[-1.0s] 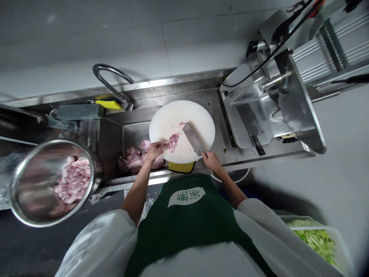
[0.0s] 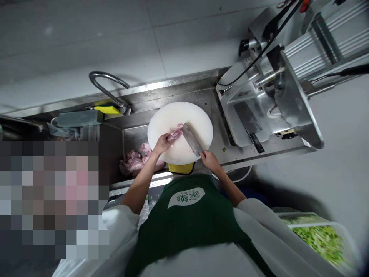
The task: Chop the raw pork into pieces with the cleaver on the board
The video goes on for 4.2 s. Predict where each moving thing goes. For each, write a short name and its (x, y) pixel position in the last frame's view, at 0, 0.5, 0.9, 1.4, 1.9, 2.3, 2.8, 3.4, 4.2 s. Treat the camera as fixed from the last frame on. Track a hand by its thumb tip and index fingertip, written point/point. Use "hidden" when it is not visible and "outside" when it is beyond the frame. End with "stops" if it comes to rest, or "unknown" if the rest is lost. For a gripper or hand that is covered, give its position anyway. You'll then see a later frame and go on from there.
steel cleaver: (193, 140) (175, 119) (176, 134) (173, 130) (169, 137) (158, 135) (182, 133) (161, 141) (156, 146)
small strip of raw pork: (175, 135) (170, 145) (168, 147) (169, 147) (167, 149) (165, 151) (164, 149) (164, 153) (159, 158)
left hand: (174, 141)/(172, 139) (166, 154)/(166, 152) (165, 154)/(165, 152) (165, 156)/(166, 154) (166, 156)/(166, 155) (165, 157)/(166, 155) (167, 150)/(167, 147) (165, 154)/(165, 154) (157, 155)/(159, 153)
right hand: (201, 154)/(202, 157) (186, 140)/(187, 138) (186, 143)/(187, 145) (184, 145)/(186, 144) (180, 148)/(182, 150) (171, 150)/(173, 150) (192, 144)/(193, 147) (172, 152)/(174, 152) (167, 156)/(170, 157)

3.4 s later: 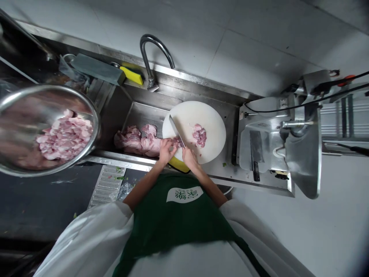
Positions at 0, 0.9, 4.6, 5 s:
steel cleaver: (178, 132) (170, 134) (198, 147) (220, 149)
right hand: (185, 147)/(184, 147) (178, 149)/(178, 150) (199, 162)/(197, 166) (220, 164)/(217, 167)

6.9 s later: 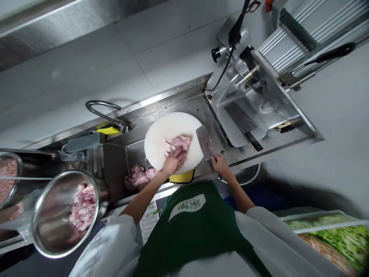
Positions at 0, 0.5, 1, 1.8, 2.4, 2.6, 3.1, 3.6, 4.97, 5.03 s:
steel cleaver: (206, 144) (205, 142) (203, 142) (181, 150) (180, 150) (164, 140) (164, 138) (153, 136) (216, 153) (216, 154)
large slab of raw pork: (179, 145) (181, 148) (178, 150) (179, 147) (180, 147) (178, 148) (176, 149) (156, 166) (182, 150) (184, 149)
left hand: (179, 157)/(182, 150) (179, 157)/(173, 151) (165, 164)/(166, 163) (180, 154)/(181, 153) (179, 154)/(181, 153) (178, 156)/(178, 154) (178, 159)/(174, 151) (157, 170)/(153, 170) unknown
right hand: (212, 157)/(214, 159) (212, 156)/(214, 158) (212, 156)/(214, 157) (195, 164)/(196, 163) (192, 162)/(191, 158) (177, 151)/(178, 147) (174, 148)/(176, 145) (164, 142)/(167, 142) (221, 171)/(220, 174) (221, 171)/(221, 174)

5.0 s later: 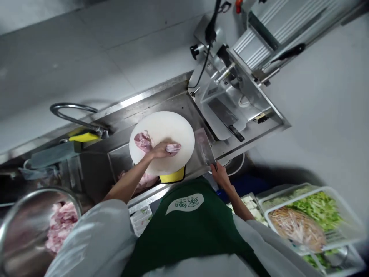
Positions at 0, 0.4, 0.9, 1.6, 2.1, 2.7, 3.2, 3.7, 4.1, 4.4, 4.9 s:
steel cleaver: (205, 149) (199, 146) (195, 145) (190, 144) (186, 146) (187, 151) (186, 150) (185, 150) (170, 137) (167, 137) (170, 147)
large slab of raw pork: (173, 148) (171, 151) (171, 148) (173, 150) (173, 148) (174, 149) (173, 150) (173, 151) (170, 148) (169, 151) (167, 152)
left hand: (172, 151)/(172, 145) (169, 148)/(164, 151) (176, 154)/(173, 142) (175, 148)/(169, 140) (176, 145)/(171, 137) (176, 147)/(169, 138) (176, 148)/(170, 139) (176, 149)/(169, 139) (174, 149)/(168, 141) (173, 153)/(174, 147) (171, 154)/(172, 152)
right hand: (211, 165)/(211, 168) (203, 158)/(206, 162) (198, 156)/(199, 160) (195, 155)/(196, 158) (194, 160)/(196, 162) (192, 162)/(195, 164) (193, 161)/(196, 163) (193, 162)/(196, 164) (179, 151)/(183, 152) (176, 152)/(179, 152) (179, 160)/(182, 160)

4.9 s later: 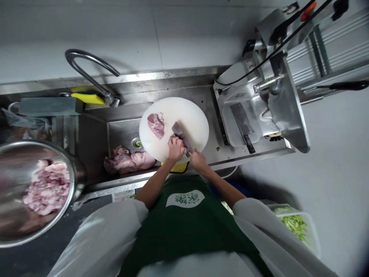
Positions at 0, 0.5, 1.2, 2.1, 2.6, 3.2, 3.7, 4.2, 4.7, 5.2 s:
steel cleaver: (183, 138) (184, 137) (175, 142) (188, 134) (209, 143) (207, 141) (205, 140) (199, 138) (189, 135) (192, 135)
large slab of raw pork: (178, 142) (169, 145) (174, 142) (170, 143) (173, 142) (175, 137) (174, 137) (173, 146) (174, 141) (173, 141)
left hand: (182, 146)/(183, 143) (167, 153)/(167, 151) (172, 144)/(174, 144) (166, 145)/(160, 142) (167, 142)/(162, 141) (174, 142)/(172, 137) (168, 141)/(162, 133) (164, 146)/(163, 145) (182, 138)/(183, 135) (181, 138)/(182, 136)
right hand: (190, 154)/(191, 155) (192, 149)/(194, 151) (182, 156)/(183, 155) (197, 147)/(198, 148) (213, 158)/(211, 160) (212, 156)/(212, 157) (210, 156)/(209, 156) (206, 154)/(206, 154) (201, 148)/(200, 146) (203, 145)/(203, 146)

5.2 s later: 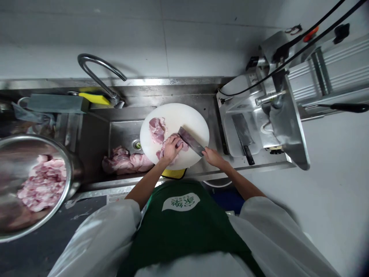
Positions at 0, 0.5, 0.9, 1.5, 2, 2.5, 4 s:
steel cleaver: (192, 142) (178, 133) (176, 133) (183, 133) (178, 129) (183, 143) (175, 146)
large slab of raw pork: (172, 145) (170, 148) (169, 149) (171, 146) (170, 148) (168, 151) (167, 154)
left hand: (181, 143)/(182, 141) (181, 143)/(182, 145) (181, 145)/(183, 145) (178, 144)/(179, 144) (180, 145)/(180, 143) (179, 145)/(181, 146) (160, 154)/(161, 154)
right hand: (202, 152)/(202, 153) (190, 148)/(190, 147) (188, 148)/(188, 147) (195, 146)/(196, 146) (188, 138)/(189, 139) (191, 152)/(193, 152) (185, 159)/(186, 159)

